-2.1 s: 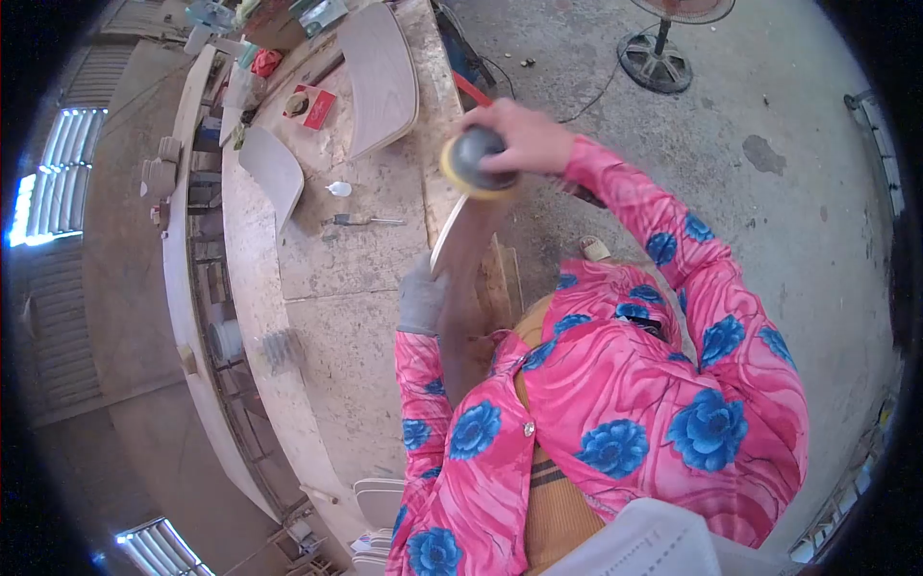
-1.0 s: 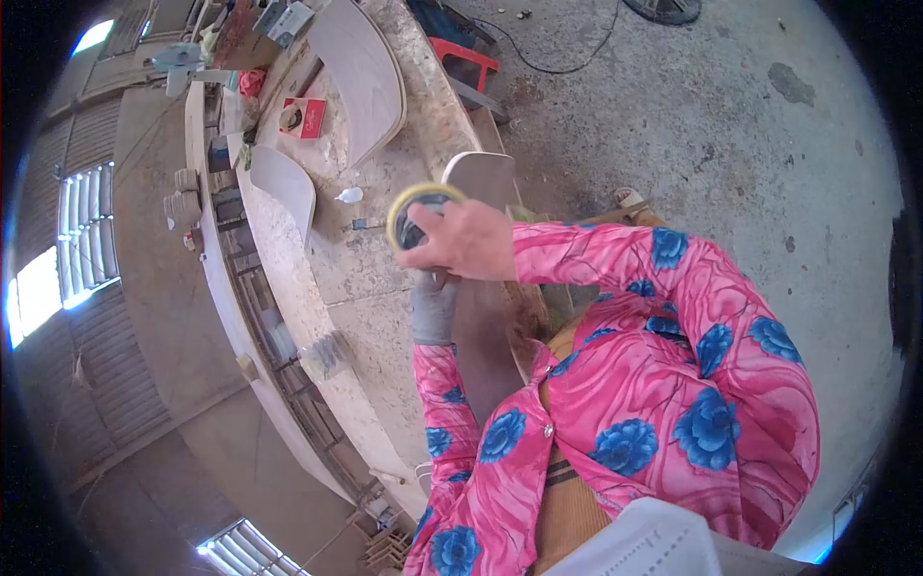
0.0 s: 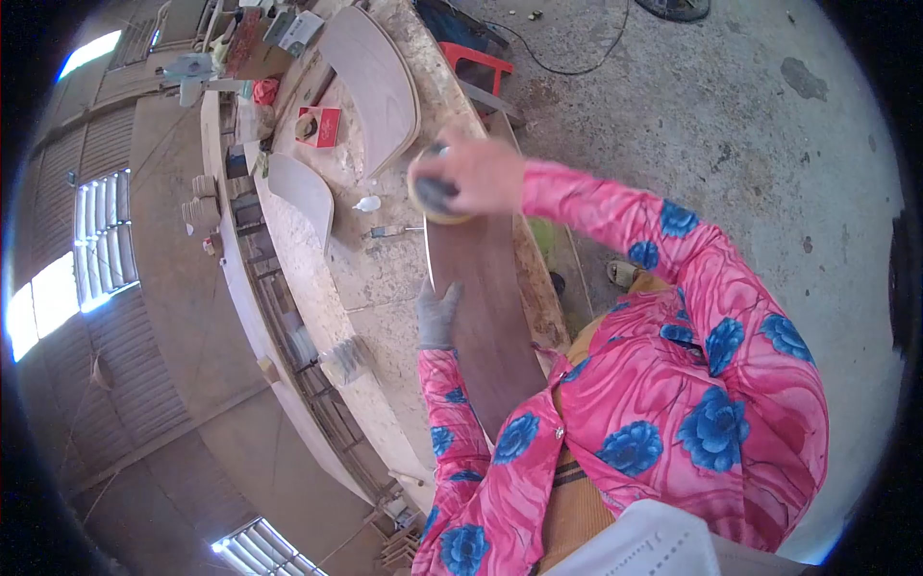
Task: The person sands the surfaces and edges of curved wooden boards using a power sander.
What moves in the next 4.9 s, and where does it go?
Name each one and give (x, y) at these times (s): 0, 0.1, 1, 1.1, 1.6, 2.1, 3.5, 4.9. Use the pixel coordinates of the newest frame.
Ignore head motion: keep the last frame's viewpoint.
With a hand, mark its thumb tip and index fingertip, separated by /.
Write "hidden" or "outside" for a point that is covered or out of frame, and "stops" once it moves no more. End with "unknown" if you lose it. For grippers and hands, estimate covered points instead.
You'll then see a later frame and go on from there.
grey power sander with yellow pad: (443, 186) (433, 215) (563, 183) (547, 162) (408, 226) (418, 145) (400, 266) (387, 184)
curved wooden board: (479, 302) (486, 306) (475, 288) (458, 281) (461, 296) (459, 287) (468, 310) (458, 293)
left hand: (457, 284)/(444, 268) (458, 279)/(446, 261) (450, 281)/(440, 268) (441, 277)/(431, 265) (453, 314)/(442, 301) (456, 313)/(443, 301) (466, 333)/(447, 315) (512, 389)/(481, 371)
right hand: (446, 197)/(418, 177) (436, 247)/(416, 247) (560, 183)/(546, 161) (556, 172)/(539, 144) (422, 251)/(395, 244) (427, 151)/(400, 131) (411, 265)/(376, 265) (387, 184)/(360, 163)

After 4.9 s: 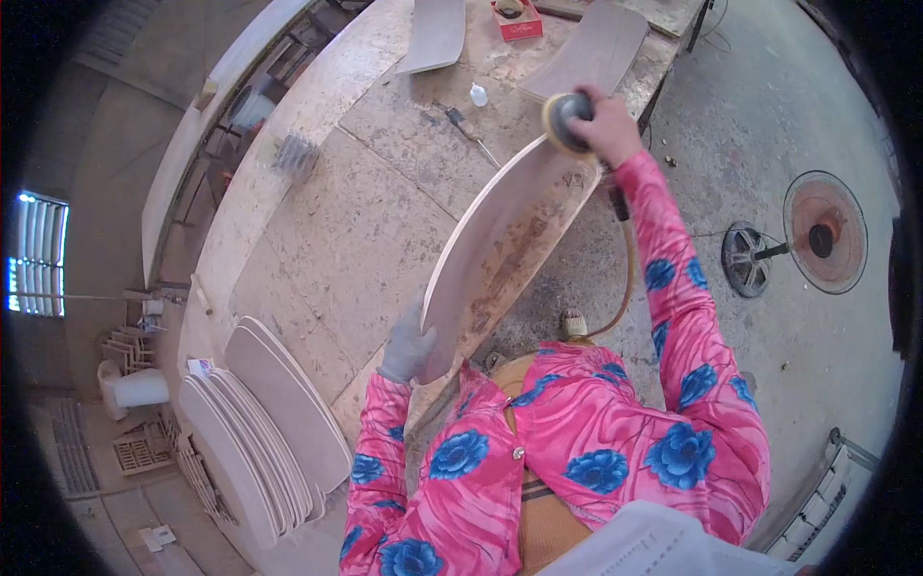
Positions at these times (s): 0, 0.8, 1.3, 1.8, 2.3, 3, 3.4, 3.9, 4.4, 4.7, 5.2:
grey power sander with yellow pad: (571, 121) (433, 276) (482, 182) (454, 220) (405, 328) (411, 297) (439, 241) (477, 187) (481, 181) (535, 114) (414, 328)
curved wooden board: (487, 223) (463, 222) (457, 261) (449, 256) (452, 246) (452, 249) (455, 254) (454, 241) (459, 235) (461, 230) (456, 240)
left hand: (433, 329)/(425, 289) (431, 346)/(421, 305) (437, 367)/(418, 330) (437, 372)/(415, 333) (435, 370)/(420, 339) (439, 375)/(415, 337) (438, 375)/(413, 335) (438, 377)/(411, 340) (439, 376)/(420, 346) (441, 375)/(415, 344) (426, 367)/(412, 347)
right hand: (573, 122)/(579, 91) (449, 291)/(423, 267) (476, 182)/(471, 150) (452, 228)/(439, 196) (419, 332)/(389, 314) (425, 308)/(404, 286) (446, 250)/(428, 225) (475, 204)/(477, 173) (481, 200)/(474, 169) (540, 113)/(552, 87) (429, 354)/(403, 344)

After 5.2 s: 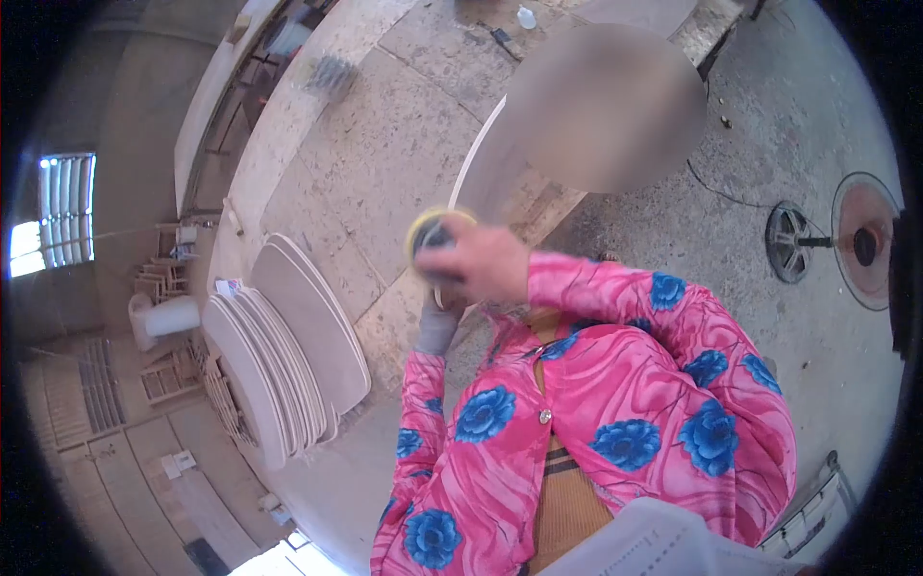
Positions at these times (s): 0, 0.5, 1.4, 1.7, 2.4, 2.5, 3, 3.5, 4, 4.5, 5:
grey power sander with yellow pad: (440, 246) (564, 59) (440, 159) (397, 293) (426, 191) (397, 276) (519, 63) (417, 254) (472, 136) (414, 224) (580, 45)
curved wooden board: (495, 161) (485, 159) (476, 165) (476, 158) (481, 160) (476, 163) (488, 161) (476, 158) (480, 170) (500, 155) (494, 141)
left hand: (451, 291)/(439, 269) (442, 284)/(429, 250) (445, 285)/(429, 250) (448, 280)/(429, 253) (454, 276)/(441, 251) (452, 275)/(430, 248) (451, 273)/(443, 252) (446, 273)/(440, 254) (452, 276)/(440, 250) (454, 272)/(442, 249) (449, 284)/(439, 265)
right hand: (453, 275)/(426, 262) (533, 65)/(526, 35) (443, 167)/(421, 140) (419, 307)/(388, 303) (428, 195)/(399, 178) (407, 279)/(375, 265) (519, 68)/(506, 37) (431, 259)/(403, 244) (479, 142)/(460, 108) (435, 239)/(408, 214) (576, 50)/(573, 14)

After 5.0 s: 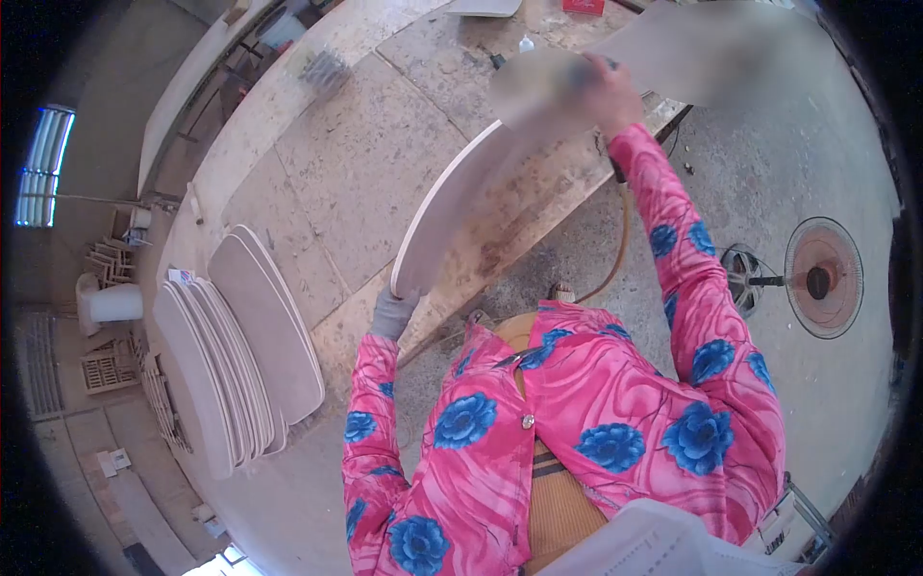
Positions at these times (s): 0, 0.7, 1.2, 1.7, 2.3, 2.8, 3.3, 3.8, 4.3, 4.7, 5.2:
grey power sander with yellow pad: (584, 81) (555, 214) (539, 221) (531, 229) (603, 200) (575, 197) (632, 204) (622, 200) (609, 204) (628, 206) (603, 203)
curved wooden board: (483, 158) (450, 168) (363, 216) (369, 234) (421, 212) (453, 205) (477, 214) (481, 218) (476, 213) (483, 217) (479, 206)
left hand: (421, 291)/(412, 273) (432, 167)/(423, 157) (340, 202)/(335, 212) (339, 222)/(344, 220) (429, 227)/(435, 213) (507, 231)/(489, 216) (511, 235)/(492, 221) (511, 234)/(490, 221) (506, 231)/(490, 219) (509, 232)/(490, 218) (510, 224)/(485, 209)
right hand: (579, 84)/(584, 53) (562, 228)/(557, 189) (545, 231)/(540, 194) (536, 236)/(531, 198) (608, 211)/(616, 172) (578, 222)/(570, 182) (640, 208)/(633, 180) (626, 204)/(607, 178) (610, 204)/(591, 170) (634, 209)/(618, 180) (597, 215)/(590, 178)

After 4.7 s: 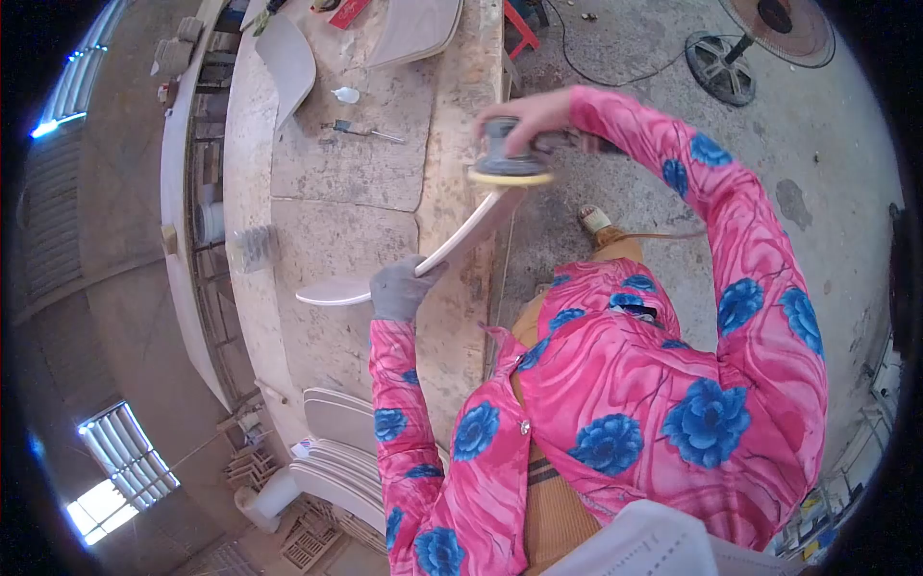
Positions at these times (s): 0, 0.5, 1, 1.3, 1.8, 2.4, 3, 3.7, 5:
grey power sander with yellow pad: (508, 156) (459, 204) (535, 174) (457, 200) (534, 175) (461, 222) (511, 162) (517, 165) (519, 171)
right hand: (511, 157)/(481, 142) (464, 219)/(427, 200) (533, 170)/(523, 147) (465, 225)/(434, 202) (534, 166)/(525, 145) (468, 263)/(441, 253) (517, 159)/(506, 136) (521, 164)/(511, 136) (520, 165)/(508, 145)

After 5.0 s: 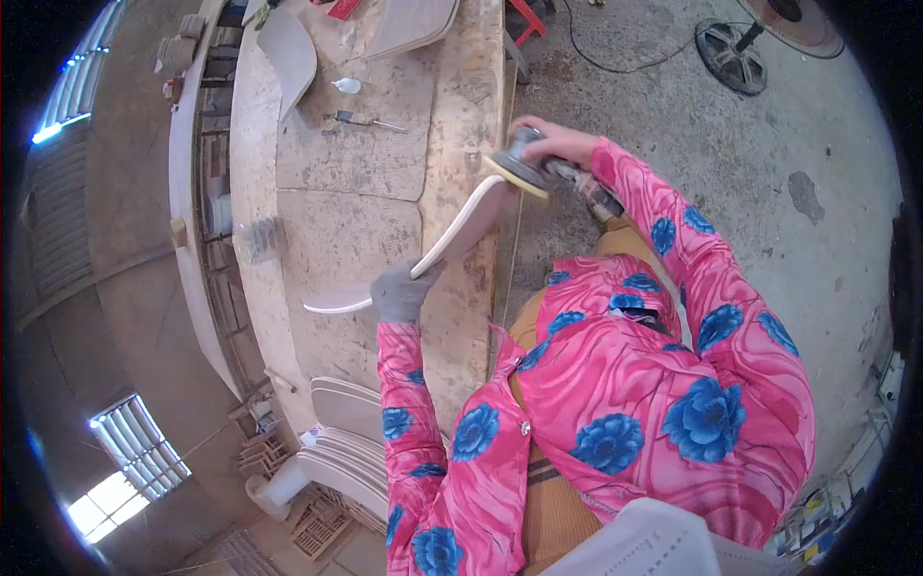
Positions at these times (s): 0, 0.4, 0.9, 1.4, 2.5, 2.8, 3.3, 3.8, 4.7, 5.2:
grey power sander with yellow pad: (524, 161) (462, 176) (507, 157) (444, 213) (439, 197) (521, 164) (433, 242) (527, 172) (476, 177) (496, 168)
left hand: (444, 265)/(423, 261) (444, 265)/(422, 263) (442, 262)/(422, 263) (438, 261)/(424, 259) (437, 263)/(421, 265) (439, 263)/(421, 265) (441, 271)/(424, 273) (440, 280)/(423, 279) (439, 276)/(420, 279) (434, 275)/(419, 269)
right hand: (525, 156)/(512, 134) (470, 182)/(429, 154) (516, 158)/(505, 128) (447, 242)/(419, 225) (436, 198)/(404, 176) (519, 158)/(509, 138) (430, 239)/(389, 230) (530, 172)/(506, 158) (477, 177)/(439, 164) (503, 165)/(476, 148)

